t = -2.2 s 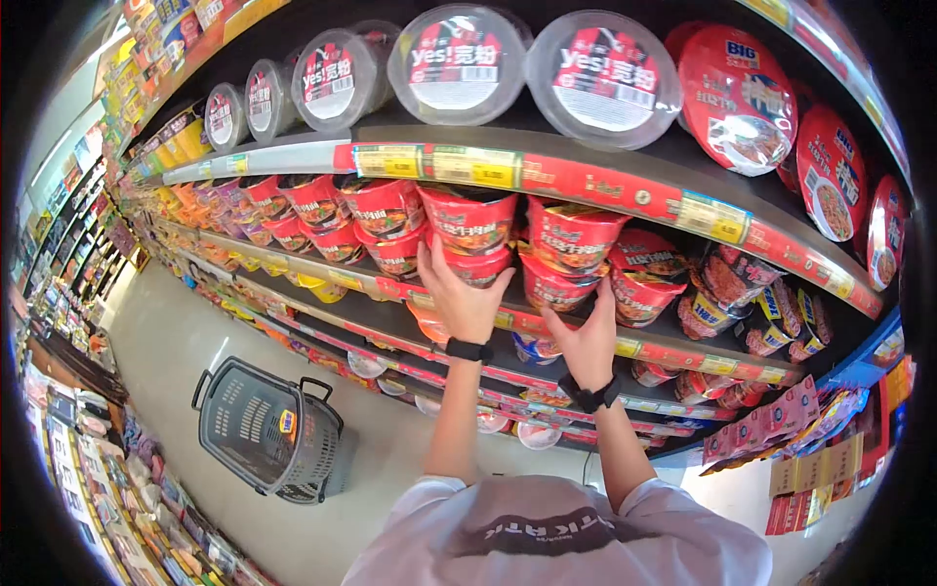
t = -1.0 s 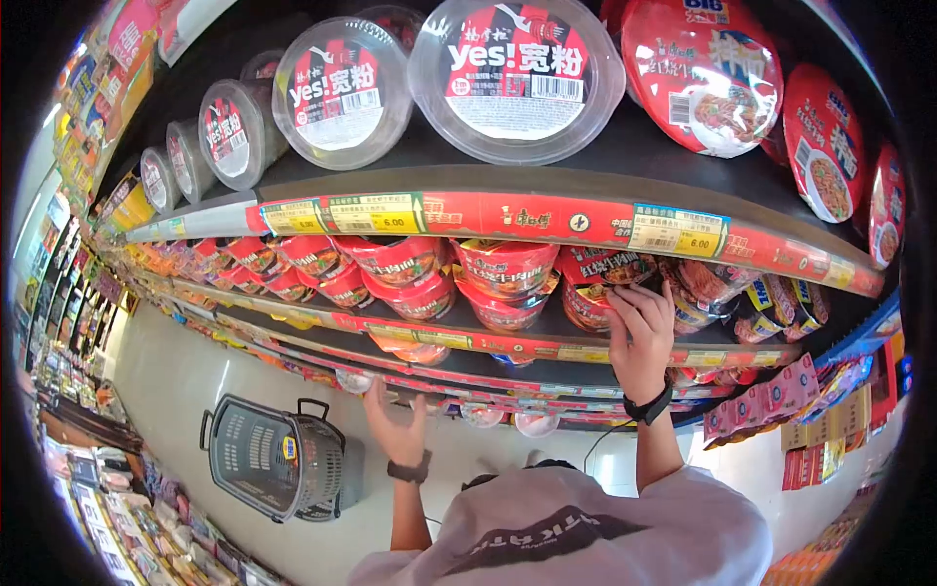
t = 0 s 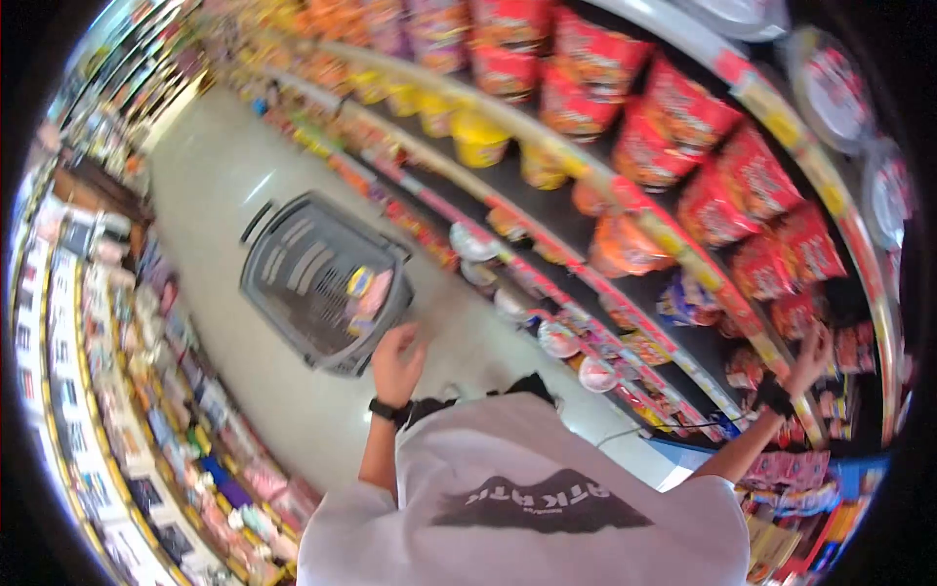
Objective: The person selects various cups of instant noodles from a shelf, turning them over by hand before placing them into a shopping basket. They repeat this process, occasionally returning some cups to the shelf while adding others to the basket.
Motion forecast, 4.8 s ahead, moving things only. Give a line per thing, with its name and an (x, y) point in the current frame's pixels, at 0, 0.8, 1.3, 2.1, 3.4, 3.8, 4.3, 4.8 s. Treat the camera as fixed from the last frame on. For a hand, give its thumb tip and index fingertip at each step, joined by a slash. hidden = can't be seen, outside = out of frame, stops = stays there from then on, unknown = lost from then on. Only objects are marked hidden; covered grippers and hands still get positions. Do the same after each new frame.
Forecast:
black instant noodle cup with yellow label: (367, 287) (367, 287) (355, 280) (358, 255) (847, 454) (859, 431) (866, 409) (863, 391)
left hand: (422, 345)/(414, 328) (373, 297)/(360, 297) (343, 291)/(337, 295) (321, 255)/(318, 255) (823, 476)/(859, 434) (838, 451)/(866, 414) (855, 426)/(877, 388) (829, 418)/(846, 384)
right hand: (814, 328)/(816, 321) (366, 308)/(364, 299) (368, 290)/(372, 285) (397, 236)/(393, 248) (836, 489)/(842, 477) (844, 459)/(854, 455) (859, 428)/(867, 431) (859, 403)/(875, 410)

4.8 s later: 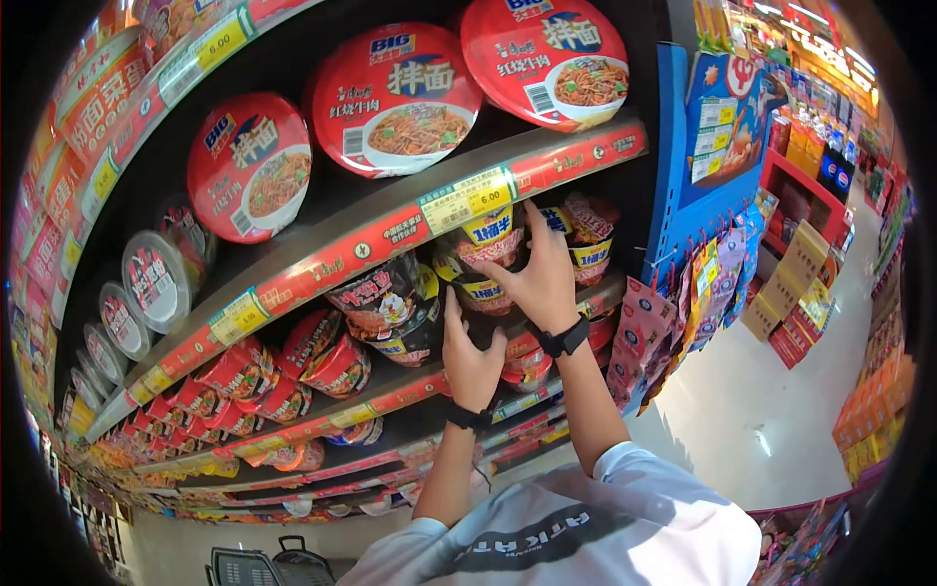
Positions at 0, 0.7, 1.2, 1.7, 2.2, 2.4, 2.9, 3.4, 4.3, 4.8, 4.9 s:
black instant noodle cup with yellow label: (480, 290) (495, 287) (499, 298) stops
left hand: (498, 329)/(451, 290) (487, 291)/(461, 276) (505, 320)/(476, 295) (457, 425)/(450, 405) (346, 543)/(338, 530) outside/(307, 577) outside outside outside outside outside
right hand: (481, 266)/(532, 201) (515, 296)/(535, 253) (522, 309)/(541, 264) (561, 280)/(568, 241) (376, 498)/(370, 485) (333, 563)/(324, 554) outside outside outside/(284, 582) outside outside/(207, 583)

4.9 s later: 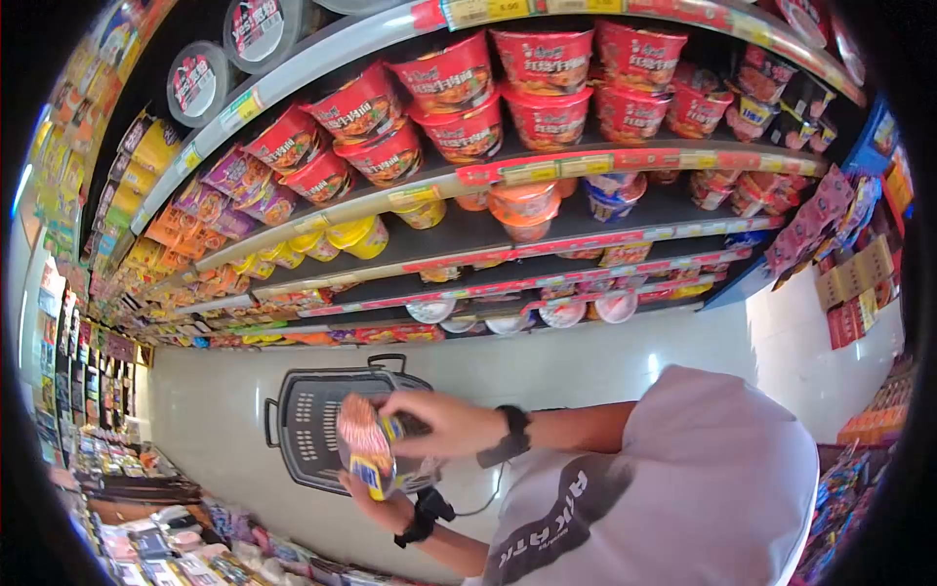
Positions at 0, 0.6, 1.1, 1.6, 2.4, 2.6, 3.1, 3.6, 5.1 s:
black instant noodle cup with yellow label: (372, 442) (676, 250) (852, 162) (859, 132) (846, 119) (844, 116) (839, 112) (838, 112) hidden
left hand: (349, 481)/(351, 457) (726, 316)/(600, 222) (850, 212)/(847, 142) (857, 164)/(843, 110) (835, 119)/(822, 81) (835, 115)/(810, 70) (822, 111)/(797, 67) (818, 115)/(797, 71) (577, 465)/(556, 459)
right hand: (400, 449)/(384, 421) (719, 255)/(713, 198) (861, 208)/(856, 163) (866, 155)/(872, 143) (845, 129)/(863, 128) (843, 119)/(861, 121) (833, 113)/(862, 114) (836, 122)/(858, 118) (688, 582)/outside

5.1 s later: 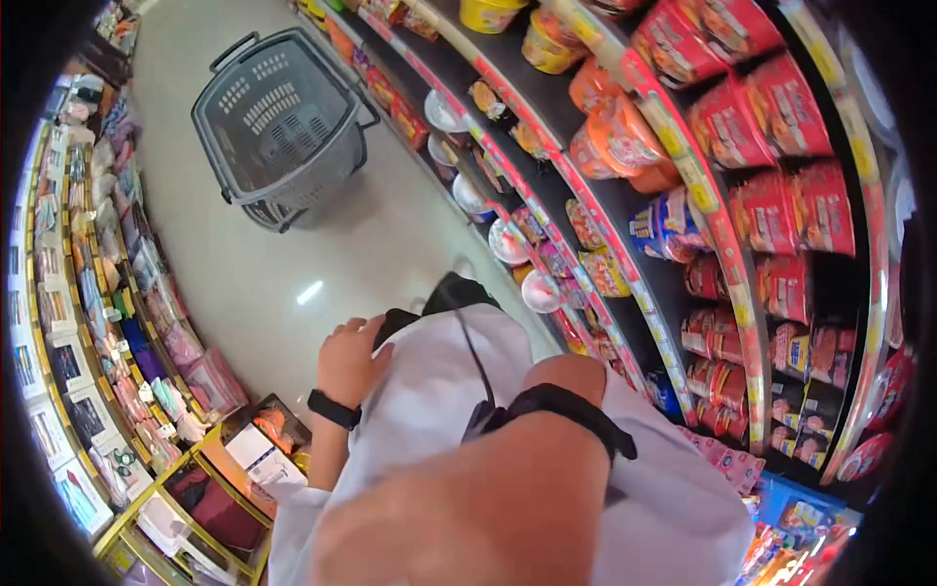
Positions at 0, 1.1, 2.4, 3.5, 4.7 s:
gray plastic shopping basket: (281, 129) (265, 111) (246, 160) (266, 171) (246, 133)
left hand: (391, 347)/(383, 319) (174, 210)/(178, 196) (207, 233)/(208, 209) (258, 236)/(252, 212) (233, 209)/(233, 194)
right hand: outside (260, 203)/(261, 193) (314, 324)/(326, 310) (359, 417)/(360, 417) (321, 363)/(324, 366)

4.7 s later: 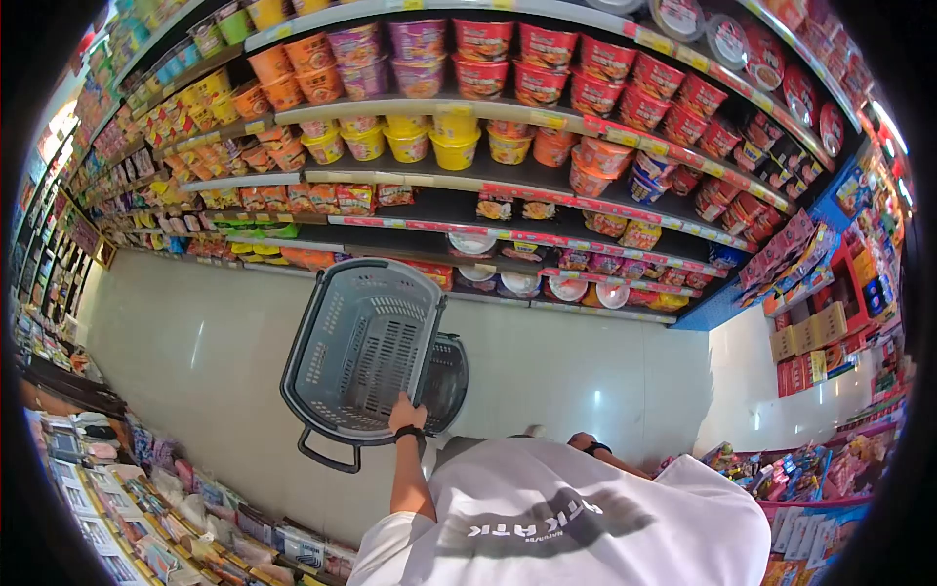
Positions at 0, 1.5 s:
gray plastic shopping basket: (369, 352) (288, 336)
left hand: (420, 407)/(405, 398) (323, 396)/(319, 380)
right hand: (564, 448)/(565, 450) (395, 350)/(387, 332)

